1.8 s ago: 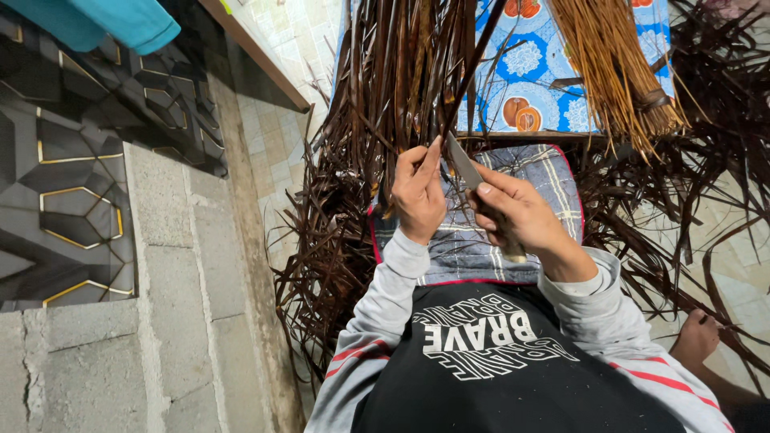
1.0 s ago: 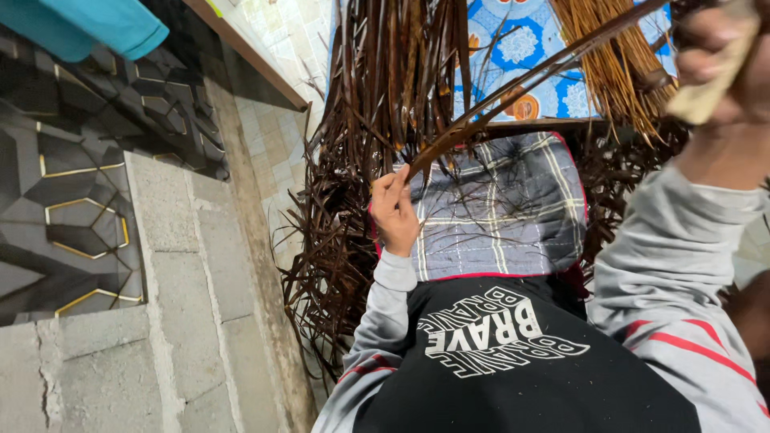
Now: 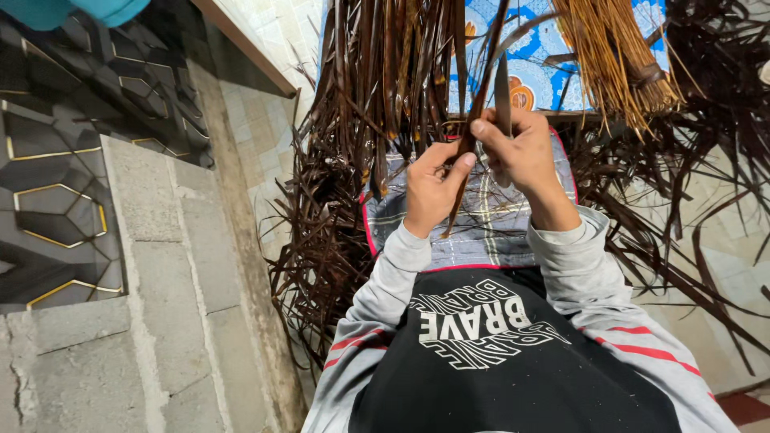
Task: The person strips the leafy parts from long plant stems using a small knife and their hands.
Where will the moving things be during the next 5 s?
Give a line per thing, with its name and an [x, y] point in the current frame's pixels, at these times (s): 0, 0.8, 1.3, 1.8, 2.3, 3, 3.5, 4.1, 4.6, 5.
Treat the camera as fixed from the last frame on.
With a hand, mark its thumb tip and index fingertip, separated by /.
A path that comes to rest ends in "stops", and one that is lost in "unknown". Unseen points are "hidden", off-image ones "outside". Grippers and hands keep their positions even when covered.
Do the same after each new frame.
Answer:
small knife with pale handle: [503, 118] [510, 121] [554, 84] [570, 81] [589, 97] [560, 114] [513, 149] [485, 200] [493, 220] [498, 222]
long brown leafy plant stem: [478, 108] [481, 128] [506, 117] [508, 113] [551, 108] [527, 108] [494, 82] [491, 75] [600, 128] [611, 149]
dark brown leaf strip: [520, 32] [446, 126] [362, 166] [260, 210] hidden hidden hidden hidden hidden hidden
left hand: [471, 154]/[466, 143] [462, 157]/[464, 162] [382, 191]/[384, 193] [302, 221]/[304, 218] [300, 219]/[286, 213] [471, 226]/[474, 216] [474, 219]/[474, 205] [441, 179]/[446, 169] [464, 202]/[472, 196] [470, 207]/[476, 203]
right hand: [473, 121]/[478, 126] [484, 114]/[480, 124] [530, 79]/[522, 88] [558, 65]/[552, 76] [559, 91]/[553, 102] [525, 108]/[527, 130] [484, 146]/[480, 144] [479, 193]/[472, 176] [480, 215]/[457, 186] [485, 222]/[468, 212]

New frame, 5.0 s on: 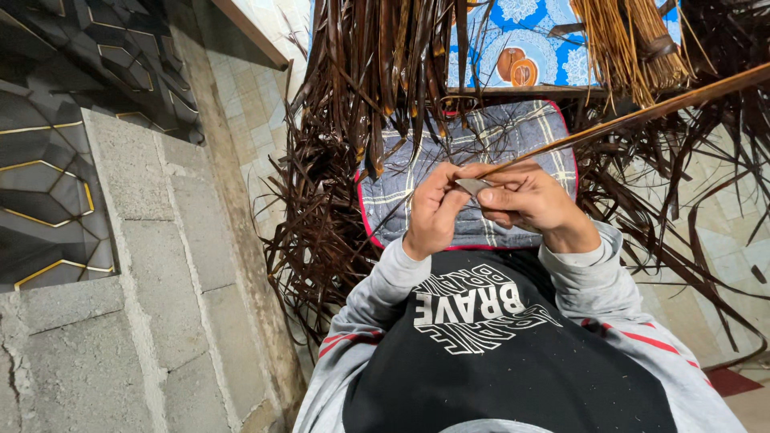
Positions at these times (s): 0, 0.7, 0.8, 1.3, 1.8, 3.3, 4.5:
small knife with pale handle: [493, 200] [501, 194] [501, 197] [503, 216] [548, 186] [525, 193] [537, 188]
long brown leafy plant stem: [614, 123] [566, 84] [575, 82] [625, 133] [614, 93] [573, 89] [589, 87]
left hand: [465, 184]/[472, 180] [458, 183]/[466, 181] [458, 181]/[470, 179] [469, 178]/[473, 191] [461, 192]/[470, 188] [441, 191]/[456, 188] [464, 182]/[481, 179]
right hand: [480, 199]/[463, 188] [493, 182]/[470, 147] [489, 186]/[467, 149] [490, 195]/[464, 165] [541, 165]/[522, 125] [512, 165]/[493, 132] [527, 165]/[504, 132]

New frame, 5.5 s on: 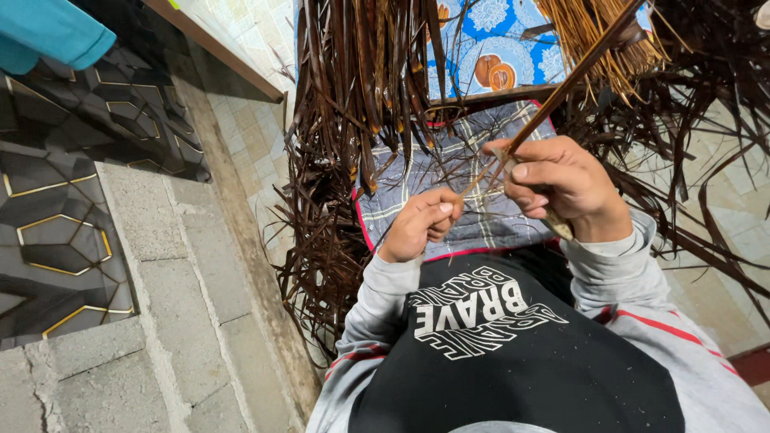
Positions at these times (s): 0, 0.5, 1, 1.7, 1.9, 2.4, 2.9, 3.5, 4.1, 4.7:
small knife with pale handle: [531, 192] [503, 196] [503, 211] [554, 191] [545, 189] [489, 222] [513, 159] [474, 176] [472, 210] [484, 213]
long brown leafy plant stem: [557, 96] [557, 90] [593, 93] [582, 90] [565, 90] [496, 66] [533, 79] [589, 76] [502, 92] [537, 96]
left hand: [449, 206]/[459, 213] [457, 175]/[465, 161] [453, 173]/[464, 184] [435, 195]/[449, 189] [421, 192]/[434, 184] [412, 173]/[422, 164] [440, 187]/[442, 174] [441, 154]/[446, 135] [433, 168]/[441, 159] [446, 184]/[457, 177]
right hand: [514, 173]/[486, 143] [491, 179]/[472, 131] [488, 195]/[460, 151] [531, 184]/[507, 144] [530, 170]/[507, 143] [463, 207]/[452, 207] [500, 134]/[493, 106] [455, 153]/[454, 168] [456, 192]/[461, 145] [472, 188]/[462, 164]

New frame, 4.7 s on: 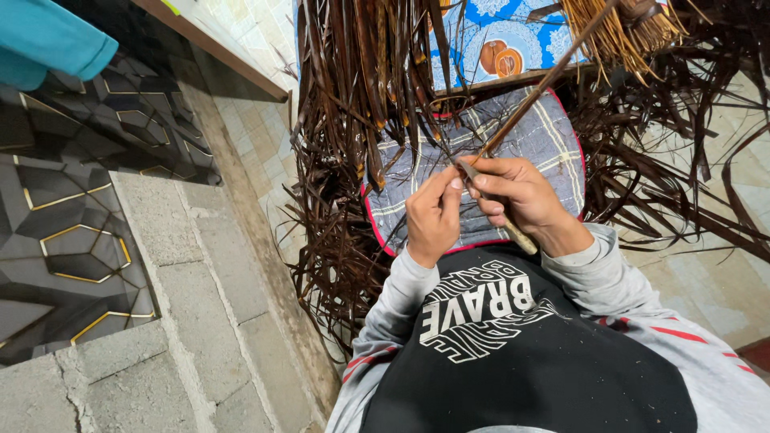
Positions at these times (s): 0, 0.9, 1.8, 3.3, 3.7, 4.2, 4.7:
small knife with pale handle: [493, 207] [491, 215] [500, 210] [540, 196] [520, 220] [503, 208] [517, 218]
long brown leafy plant stem: [544, 84] [560, 81] [576, 83] [573, 92] [617, 93] [606, 96] [584, 89]
left hand: [454, 180]/[464, 171] [452, 186]/[463, 186] [454, 194]/[464, 178] [445, 211]/[459, 198] [445, 208]/[459, 192] [444, 197]/[453, 188] [454, 188]/[462, 183]
right hand: [480, 182]/[469, 158] [476, 193]/[455, 164] [483, 201]/[462, 171] [521, 174]/[491, 150] [503, 193]/[478, 171] [484, 191]/[470, 180] [494, 192]/[471, 163]

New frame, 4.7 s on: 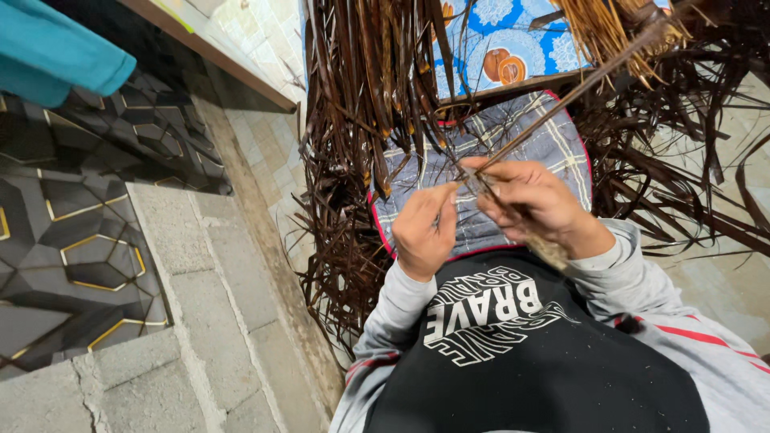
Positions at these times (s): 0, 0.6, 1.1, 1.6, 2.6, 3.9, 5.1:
small knife with pale handle: [515, 220] [530, 197] [523, 219] [544, 192] [535, 196] [602, 148] [515, 173]
long brown leafy plant stem: [575, 94] [542, 92] [564, 94] [548, 99] [578, 126] [543, 128] [514, 108]
left hand: [453, 191]/[460, 187] [434, 205]/[440, 198] [445, 209]/[451, 204] [418, 226]/[424, 222] [424, 217]/[430, 212] [330, 220]/[335, 218] [436, 186]/[441, 180]
right hand: [492, 195]/[469, 167] [512, 164]/[493, 126] [504, 184]/[479, 158] [533, 147]/[503, 118] [514, 180]/[484, 148] [591, 114]/[573, 102] [511, 135]/[502, 103]

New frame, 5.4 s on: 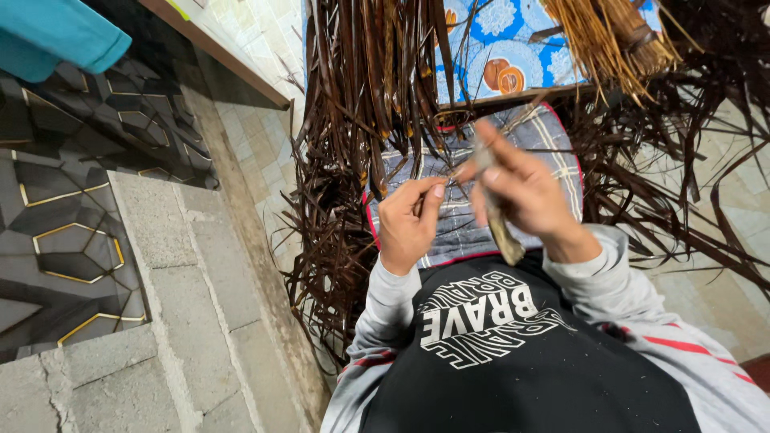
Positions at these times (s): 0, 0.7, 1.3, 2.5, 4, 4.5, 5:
small knife with pale handle: [494, 201] [525, 224] [534, 230] [562, 221] [539, 234] [563, 212] [585, 193]
long brown leafy plant stem: [529, 111] [592, 127] [586, 126] [596, 141] [584, 134] [581, 134] [591, 124]
left hand: [438, 187]/[444, 183] [448, 196]/[455, 191] [448, 206]/[454, 199] [416, 219]/[425, 212] [445, 211]/[452, 207] [420, 211]/[424, 208] [400, 216]/[402, 215]
right hand: [489, 174]/[482, 121] [505, 205]/[462, 168] [520, 206]/[480, 166] [548, 193]/[508, 152] [524, 206]/[481, 175] [555, 175]/[518, 139] [583, 159]/[546, 121]

